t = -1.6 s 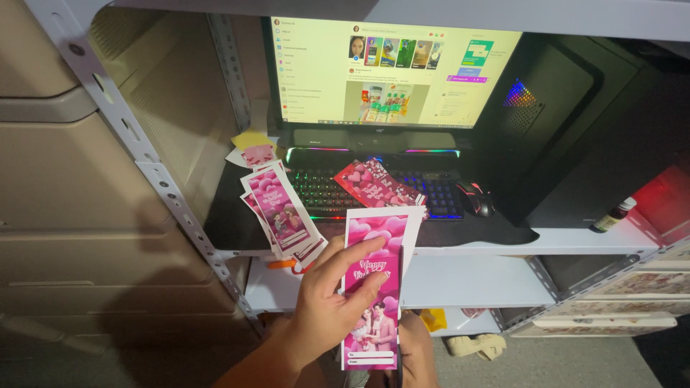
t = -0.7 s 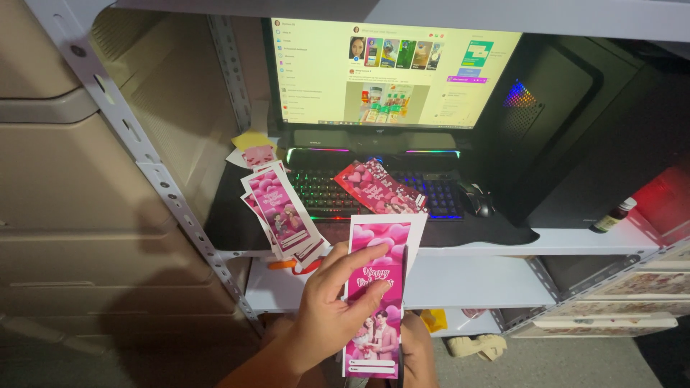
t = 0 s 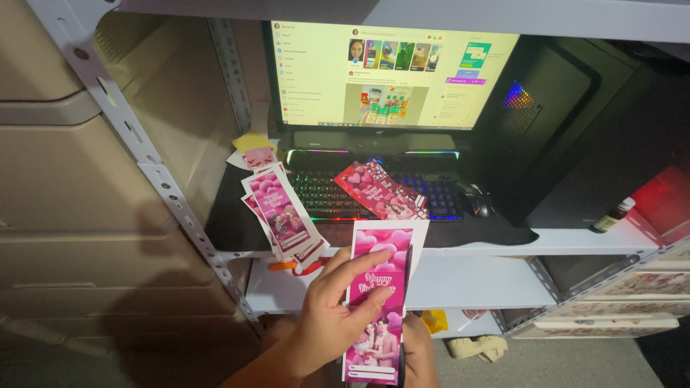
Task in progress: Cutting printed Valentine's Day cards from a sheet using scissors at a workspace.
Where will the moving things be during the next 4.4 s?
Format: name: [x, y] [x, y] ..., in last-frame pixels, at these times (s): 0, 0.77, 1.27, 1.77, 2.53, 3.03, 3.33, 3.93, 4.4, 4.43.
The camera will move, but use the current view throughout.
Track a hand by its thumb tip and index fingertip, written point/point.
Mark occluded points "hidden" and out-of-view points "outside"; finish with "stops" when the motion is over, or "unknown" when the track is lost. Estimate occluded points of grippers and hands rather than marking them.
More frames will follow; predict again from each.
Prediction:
pink Valentine card with couple photo: [381, 301] [382, 304] [380, 305] [382, 307] [354, 318] [364, 271] [325, 242] [321, 245] stops
black and white scissors: [404, 336] [405, 340] [404, 339] [404, 340] [458, 255] [483, 265] [421, 287] [399, 300] stops
left hand: [387, 287]/[387, 253] [390, 293]/[390, 257] [389, 294]/[389, 258] [388, 297]/[391, 261] [366, 323]/[391, 252] [398, 302]/[391, 291] [375, 254]/[372, 264] [377, 252]/[374, 248] [377, 253]/[372, 232] [377, 253]/[372, 233]
right hand: [374, 342]/[362, 318] [371, 340]/[364, 325] [370, 336]/[364, 319] [376, 331]/[364, 318] [409, 287]/[421, 291] [421, 273]/[425, 277] [396, 315]/[390, 307] [394, 351]/[373, 330] stops

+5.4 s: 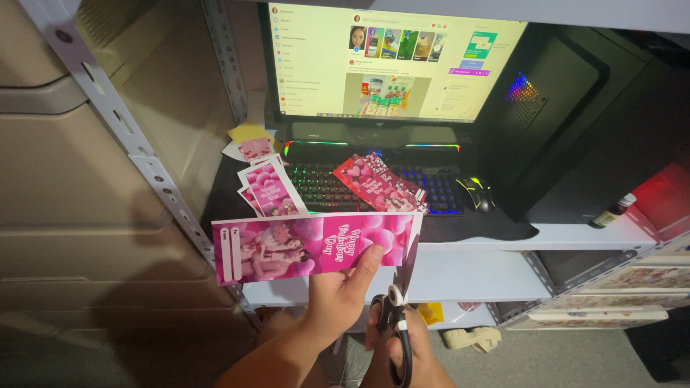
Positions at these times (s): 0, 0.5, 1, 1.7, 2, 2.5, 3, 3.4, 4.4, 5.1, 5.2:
pink Valentine card with couple photo: [316, 247] [315, 248] [316, 247] [316, 247] [315, 248] [314, 247] [316, 251] [318, 255] [396, 247] [375, 181] [379, 180]
black and white scissors: [397, 297] [397, 297] [397, 297] [397, 297] [396, 296] [395, 294] [398, 295] [399, 295] [467, 279] [396, 304] [396, 303]
left hand: [375, 251]/[375, 240] [374, 253]/[373, 244] [375, 252]/[374, 242] [376, 252]/[373, 240] [375, 252]/[371, 237] [375, 252]/[375, 243] [378, 255]/[376, 244] [382, 259]/[378, 239] [391, 293]/[382, 213] [388, 253]/[378, 207] [389, 252]/[380, 204]
right hand: [396, 346]/[369, 328] [396, 346]/[367, 328] [396, 345]/[368, 328] [395, 342]/[367, 327] [394, 341]/[369, 328] [394, 339]/[371, 343] [396, 339]/[374, 354] [396, 339]/[376, 356] [407, 298]/[413, 298] [390, 349]/[372, 333] [391, 348]/[372, 331]

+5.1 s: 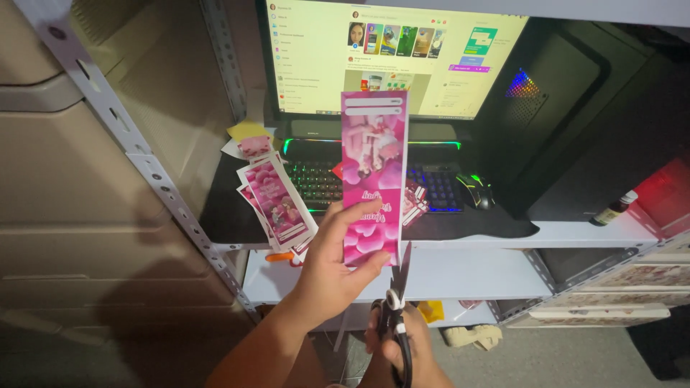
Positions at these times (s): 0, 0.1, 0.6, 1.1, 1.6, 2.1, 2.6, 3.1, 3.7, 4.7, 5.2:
pink Valentine card with couple photo: [373, 179] [376, 177] [382, 180] [386, 180] [387, 179] [386, 180] [387, 180] [387, 180] [381, 187] [391, 199] [388, 202]
black and white scissors: [395, 302] [394, 301] [394, 301] [396, 300] [397, 300] [398, 300] [399, 299] [398, 299] [397, 307] [401, 314] [397, 312]
left hand: [385, 251]/[375, 205] [387, 250]/[378, 202] [390, 254]/[384, 207] [392, 255]/[386, 207] [394, 254]/[389, 207] [395, 254]/[390, 205] [396, 254]/[391, 206] [396, 254]/[391, 205] [391, 255]/[386, 217] [398, 266]/[392, 220] [395, 267]/[387, 222]
right hand: [388, 347]/[370, 331] [388, 346]/[370, 329] [389, 343]/[374, 347] [392, 342]/[372, 338] [396, 343]/[373, 334] [397, 342]/[374, 347] [397, 342]/[377, 353] [397, 344]/[377, 354] [395, 353]/[380, 357] [402, 364]/[378, 371] [396, 361]/[371, 355]

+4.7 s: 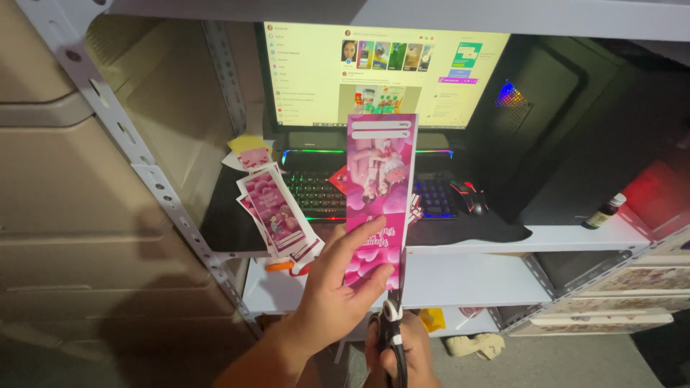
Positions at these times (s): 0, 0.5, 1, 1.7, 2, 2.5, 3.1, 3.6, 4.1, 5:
pink Valentine card with couple photo: [378, 202] [376, 205] [378, 206] [379, 212] [377, 212] [383, 230] [384, 234] [384, 236] [387, 241] [385, 257]
black and white scissors: [391, 311] [388, 310] [389, 310] [391, 311] [390, 309] [396, 316] [396, 318] [398, 319] [400, 321] [402, 323]
left hand: [386, 264]/[379, 221] [384, 266]/[375, 223] [385, 266]/[378, 224] [387, 277]/[381, 234] [386, 273]/[378, 229] [381, 267]/[379, 236] [382, 271]/[380, 239] [383, 273]/[381, 241] [385, 278]/[383, 245] [384, 271]/[383, 240]
right hand: [391, 356]/[371, 369] [386, 354]/[365, 353] [386, 353]/[370, 369] [387, 354]/[370, 363] [386, 351]/[374, 367] [372, 346]/[370, 351] [371, 342]/[370, 349] [373, 340]/[375, 345] [376, 337]/[373, 344] [377, 339]/[368, 314]

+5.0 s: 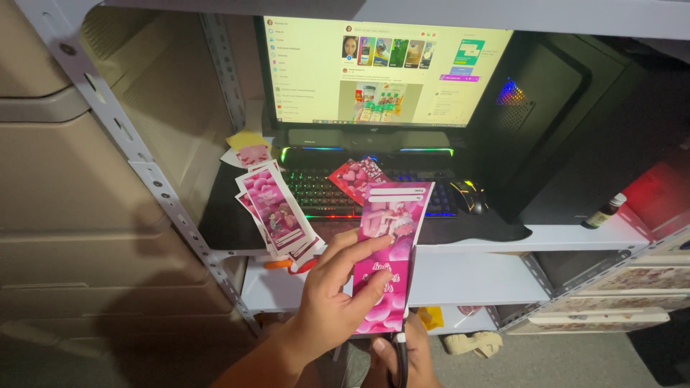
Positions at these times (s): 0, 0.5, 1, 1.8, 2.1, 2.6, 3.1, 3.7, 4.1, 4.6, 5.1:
pink Valentine card with couple photo: [387, 258] [386, 264] [384, 265] [379, 275] [384, 287] [383, 286] [384, 293] [384, 301] [387, 307] [356, 318] [372, 275]
black and white scissors: [403, 323] [406, 324] [405, 325] [401, 327] [405, 333] [405, 331] [407, 336] [408, 339] [409, 340] [457, 276] [470, 265]
left hand: [386, 271]/[386, 240] [386, 277]/[386, 245] [385, 278]/[385, 247] [386, 275]/[383, 238] [387, 278]/[388, 246] [386, 277]/[387, 245] [389, 285]/[390, 253] [388, 291]/[391, 259] [390, 296]/[391, 263] [366, 314]/[370, 254] [333, 280]/[323, 264]
right hand: [377, 339]/[369, 313] [378, 339]/[369, 324] [374, 335]/[368, 305] [367, 323]/[362, 304] [371, 322]/[366, 307] [369, 323]/[364, 312] [373, 323]/[368, 318] [373, 323]/[369, 324] [375, 322]/[372, 327] [409, 298]/[411, 298] [420, 283]/[432, 279]

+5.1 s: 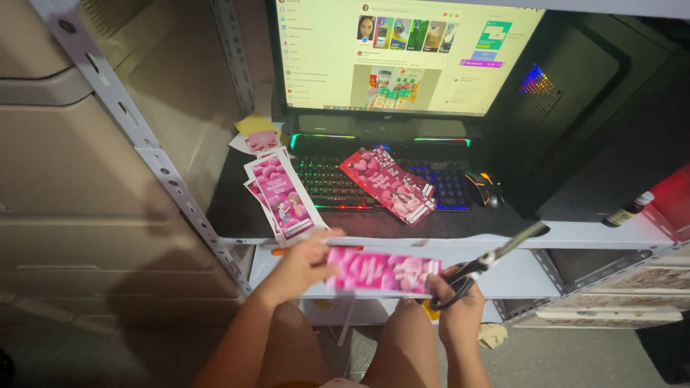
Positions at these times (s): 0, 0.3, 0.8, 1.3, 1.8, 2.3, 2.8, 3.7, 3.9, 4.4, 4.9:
pink Valentine card with couple photo: [384, 272] [399, 195] [387, 193] [376, 196] stops
black and white scissors: [484, 262] [489, 229] [466, 216] [468, 229] [407, 289] [403, 303] [382, 304] [387, 300] [396, 290] stops
pink Valentine card with cartoon couple: [284, 196] [284, 196] [284, 196] [280, 196] [278, 197] [278, 202] [250, 164] [343, 162] [365, 160] [366, 164] [368, 166]
left hand: [342, 273]/[332, 257] [329, 249]/[323, 219] [293, 221]/[259, 199] [300, 214]/[260, 201] [298, 215]/[259, 194] [296, 220]/[264, 203] [253, 191]/[243, 187] [353, 236]/[338, 199] [367, 248]/[356, 200] [371, 255]/[362, 209] [373, 258]/[363, 212]
right hand: [431, 278]/[443, 274] [436, 220]/[445, 227] [417, 220]/[427, 224] [429, 232]/[432, 240] [383, 299]/[387, 304] [386, 309]/[381, 315] [375, 321]/[376, 323] [391, 315]/[378, 310] [381, 303]/[371, 315] [392, 339]/[375, 322] [395, 342]/[374, 324]

